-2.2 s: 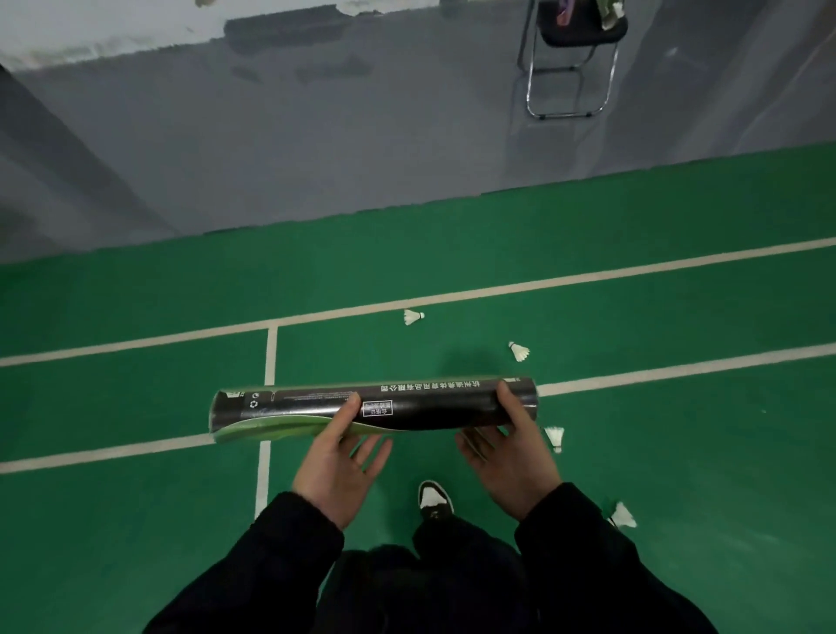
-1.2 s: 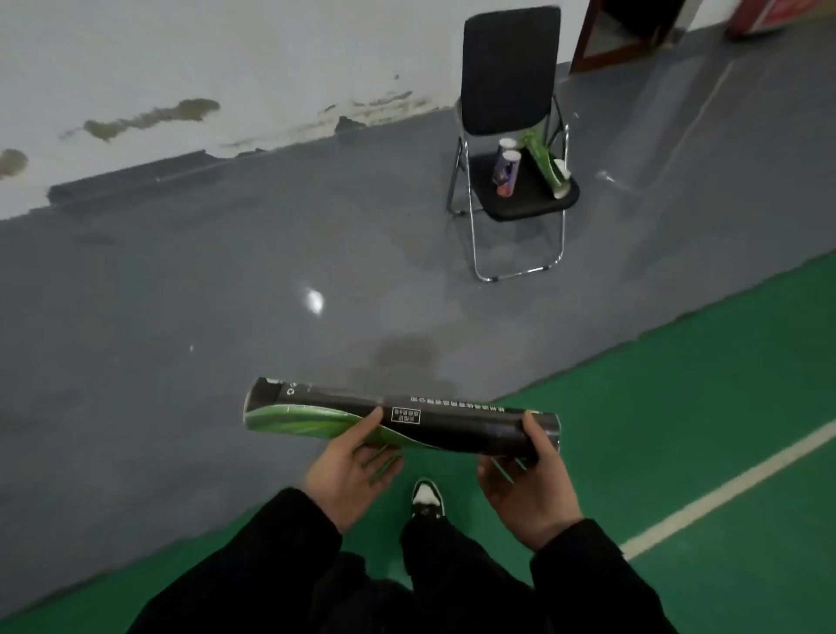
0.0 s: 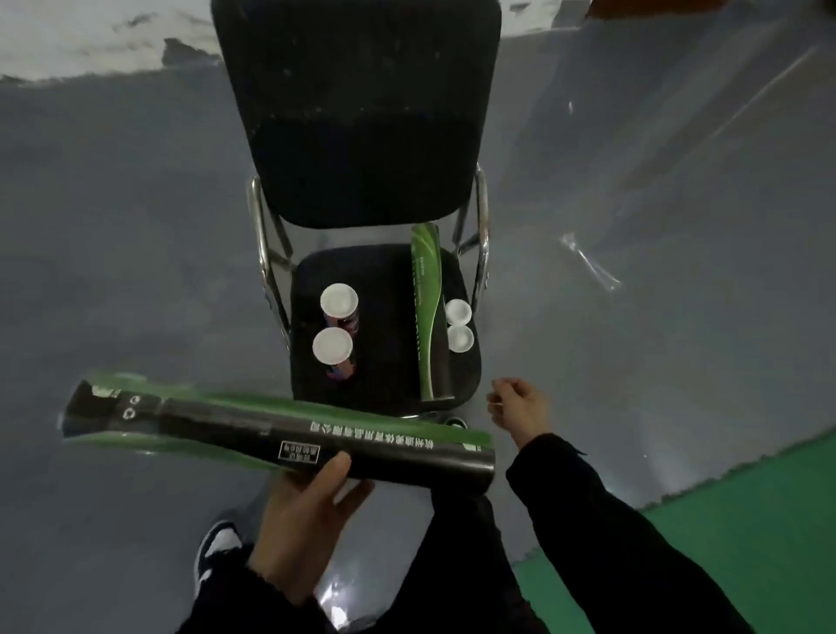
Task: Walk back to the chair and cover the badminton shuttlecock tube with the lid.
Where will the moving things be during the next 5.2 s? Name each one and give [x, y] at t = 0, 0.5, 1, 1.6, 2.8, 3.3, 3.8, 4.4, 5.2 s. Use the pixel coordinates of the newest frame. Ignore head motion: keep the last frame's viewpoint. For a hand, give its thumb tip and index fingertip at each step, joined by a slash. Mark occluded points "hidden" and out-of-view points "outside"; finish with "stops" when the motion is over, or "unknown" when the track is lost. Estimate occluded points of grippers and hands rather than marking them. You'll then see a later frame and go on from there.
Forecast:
green and black shuttlecock tube: [278, 433] [341, 415] [325, 435] [319, 432] [273, 440] [273, 427] [463, 352] [416, 343] [381, 336]
white tube lid: [460, 339] [458, 339] [510, 399] [524, 348] [506, 324] hidden hidden hidden hidden
left hand: [360, 461]/[347, 431] [412, 429]/[398, 414] [381, 430]/[374, 421] [391, 415]/[368, 393] [348, 421]/[342, 384] [379, 406]/[359, 378] [456, 406]/[408, 383] unknown
right hand: [495, 389]/[491, 392] [467, 343]/[471, 346] [508, 408]/[501, 398] [539, 369]/[536, 351] [536, 357]/[532, 332] [562, 329]/[546, 280] [449, 418]/[461, 385] unknown

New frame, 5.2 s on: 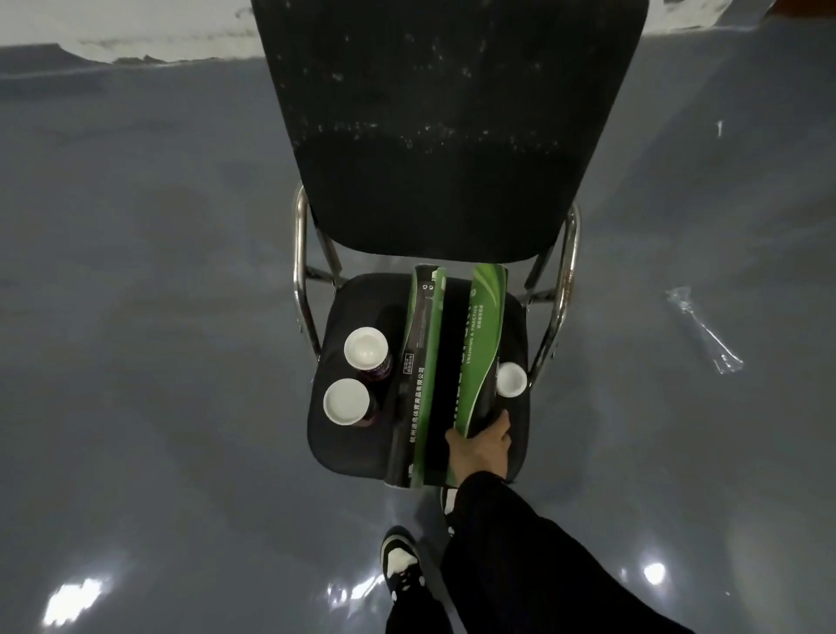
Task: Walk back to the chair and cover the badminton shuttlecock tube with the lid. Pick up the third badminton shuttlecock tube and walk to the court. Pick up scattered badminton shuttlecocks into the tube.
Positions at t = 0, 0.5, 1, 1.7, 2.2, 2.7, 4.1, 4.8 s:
green and black shuttlecock tube: [450, 402] [420, 442] outside hidden hidden hidden hidden outside

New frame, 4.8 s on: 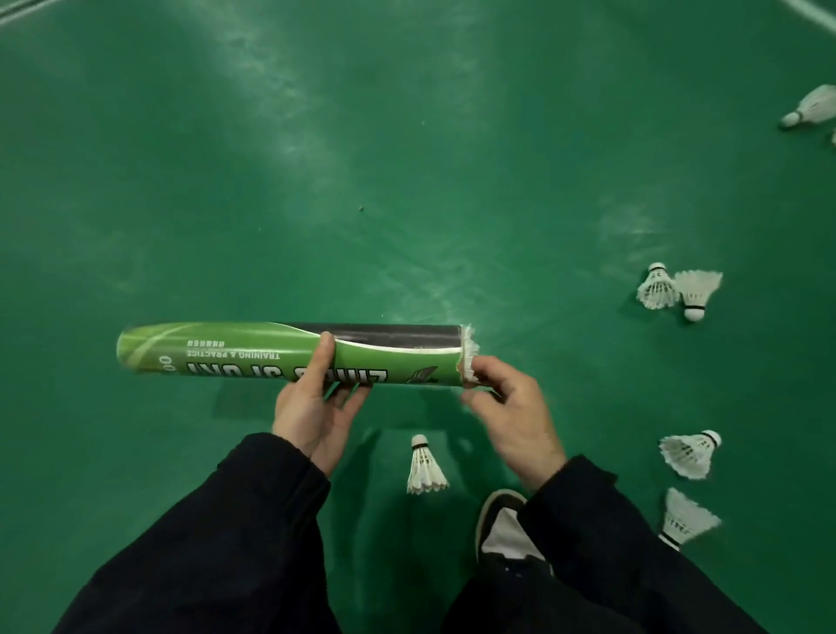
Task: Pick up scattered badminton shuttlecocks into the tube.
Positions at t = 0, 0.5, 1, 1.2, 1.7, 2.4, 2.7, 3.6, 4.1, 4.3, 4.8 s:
green and black shuttlecock tube: [293, 353] [245, 358] [288, 358] [376, 370] [521, 410] [514, 398] [538, 410] [545, 415] [660, 499] [675, 535] outside
white shuttlecock: [425, 467] [425, 467] [477, 444] [570, 440] hidden hidden hidden hidden hidden hidden hidden
white shuttlecock: [684, 519] [684, 519] [684, 519] [684, 519] [684, 519] [713, 535] hidden hidden hidden hidden hidden
white shuttlecock: [690, 452] [690, 452] [690, 452] [690, 452] [690, 452] [690, 452] [690, 452] [685, 525] hidden hidden hidden
left hand: [330, 337]/[339, 349] [300, 339]/[310, 349] [339, 345]/[345, 352] [423, 371]/[425, 375] [561, 422]/[564, 426] [559, 408]/[550, 419] [579, 427]/[566, 423] [588, 433]/[581, 439] [711, 559]/[683, 544] [728, 595]/[689, 576] outside
right hand: [462, 392]/[448, 375] [452, 412]/[442, 388] [483, 433]/[476, 432] [584, 440]/[575, 428] [674, 543]/[646, 545] [715, 558]/[719, 546] [627, 556]/[620, 523] [701, 524]/[726, 542] outside outside outside

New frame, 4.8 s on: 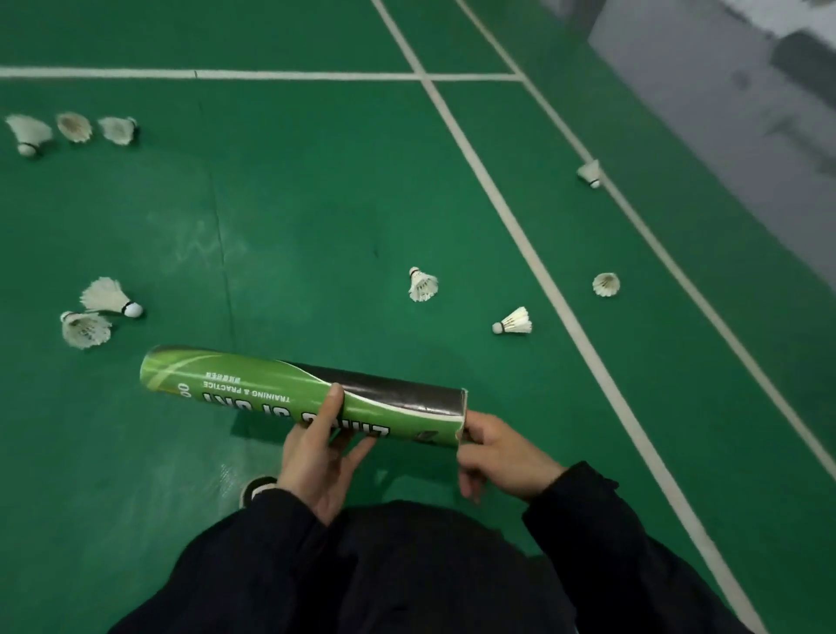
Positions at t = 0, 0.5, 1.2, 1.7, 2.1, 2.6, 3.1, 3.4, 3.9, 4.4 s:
green and black shuttlecock tube: [304, 396] [362, 325] [395, 293] [332, 223] [282, 278] [189, 273] outside outside outside outside
white shuttlecock: [422, 284] [422, 284] [422, 284] [419, 281] [400, 265] [295, 225] hidden hidden hidden hidden
left hand: [341, 389]/[349, 390] [420, 317]/[405, 332] [417, 284]/[416, 291] [354, 219]/[356, 228] [298, 265]/[311, 275] [191, 260]/[221, 264] [20, 353]/[40, 348] outside outside outside
right hand: [458, 457]/[426, 428] [544, 331]/[539, 327] [494, 316]/[469, 297] [430, 282]/[417, 260] [412, 252]/[398, 243] [280, 218]/[286, 219] [112, 320]/[106, 322] [79, 290]/[66, 278] [92, 291]/[87, 286] [51, 335]/[35, 334]

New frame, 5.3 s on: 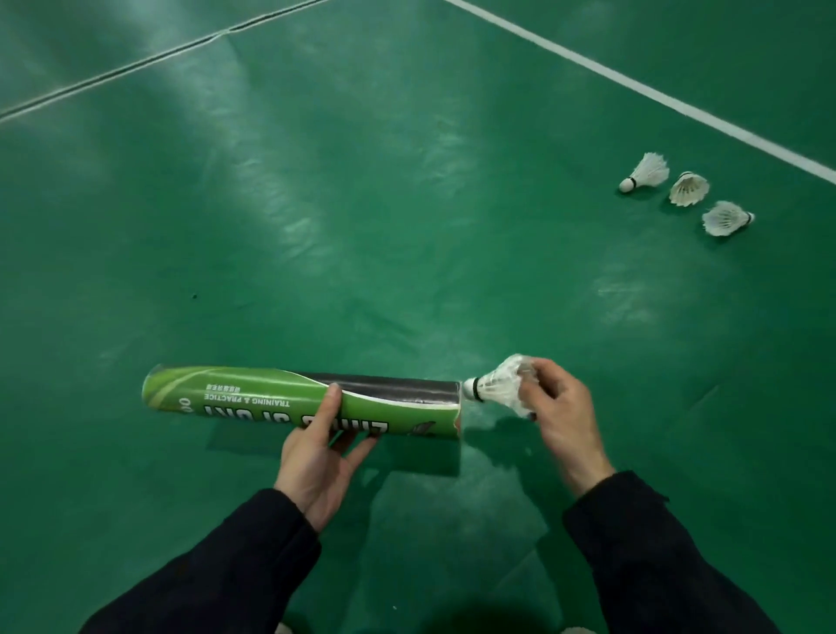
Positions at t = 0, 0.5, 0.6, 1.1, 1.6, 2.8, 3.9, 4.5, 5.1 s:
green and black shuttlecock tube: [303, 401] [503, 324] [538, 270] [764, 247] [667, 195] [575, 156] [526, 158] [522, 166] [544, 160]
white shuttlecock: [503, 386] [670, 389] hidden hidden hidden hidden hidden hidden hidden
white shuttlecock: [726, 218] [726, 218] [726, 218] [726, 218] [726, 218] [692, 191] hidden hidden hidden
white shuttlecock: [688, 188] [688, 188] [688, 188] [688, 188] [688, 188] [688, 188] [688, 187] [664, 174] hidden
left hand: [338, 390]/[353, 394] [542, 309]/[534, 324] [576, 258]/[564, 277] [786, 260]/[769, 278] [696, 200]/[695, 224] [598, 151]/[601, 165] [550, 150]/[552, 166] [547, 156]/[548, 172] [566, 160]/[570, 176]
right hand: [516, 377]/[509, 365] [676, 382]/[691, 385] [746, 354]/[705, 357] outside [738, 277]/[750, 271] [677, 182]/[700, 174] [693, 187]/[683, 176] [680, 181]/[690, 154] [622, 185]/[614, 178]

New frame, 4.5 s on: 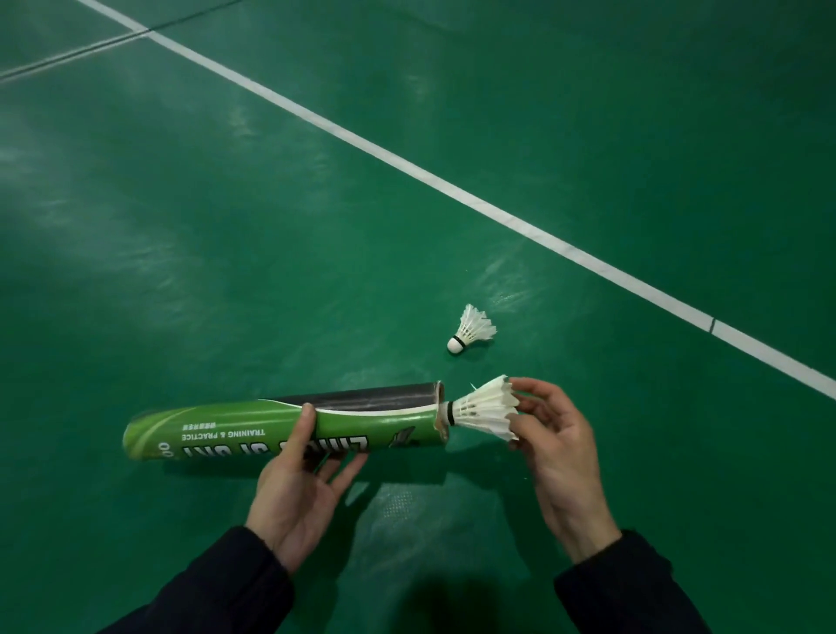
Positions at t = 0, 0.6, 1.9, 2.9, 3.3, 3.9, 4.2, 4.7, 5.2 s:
green and black shuttlecock tube: [285, 424] [311, 422] [416, 444] hidden hidden hidden hidden hidden outside
left hand: [317, 408]/[335, 406] [345, 415]/[363, 413] [454, 458]/[464, 455] unknown
right hand: [500, 422]/[504, 387] [426, 458]/[417, 437] [546, 619]/[533, 566] unknown

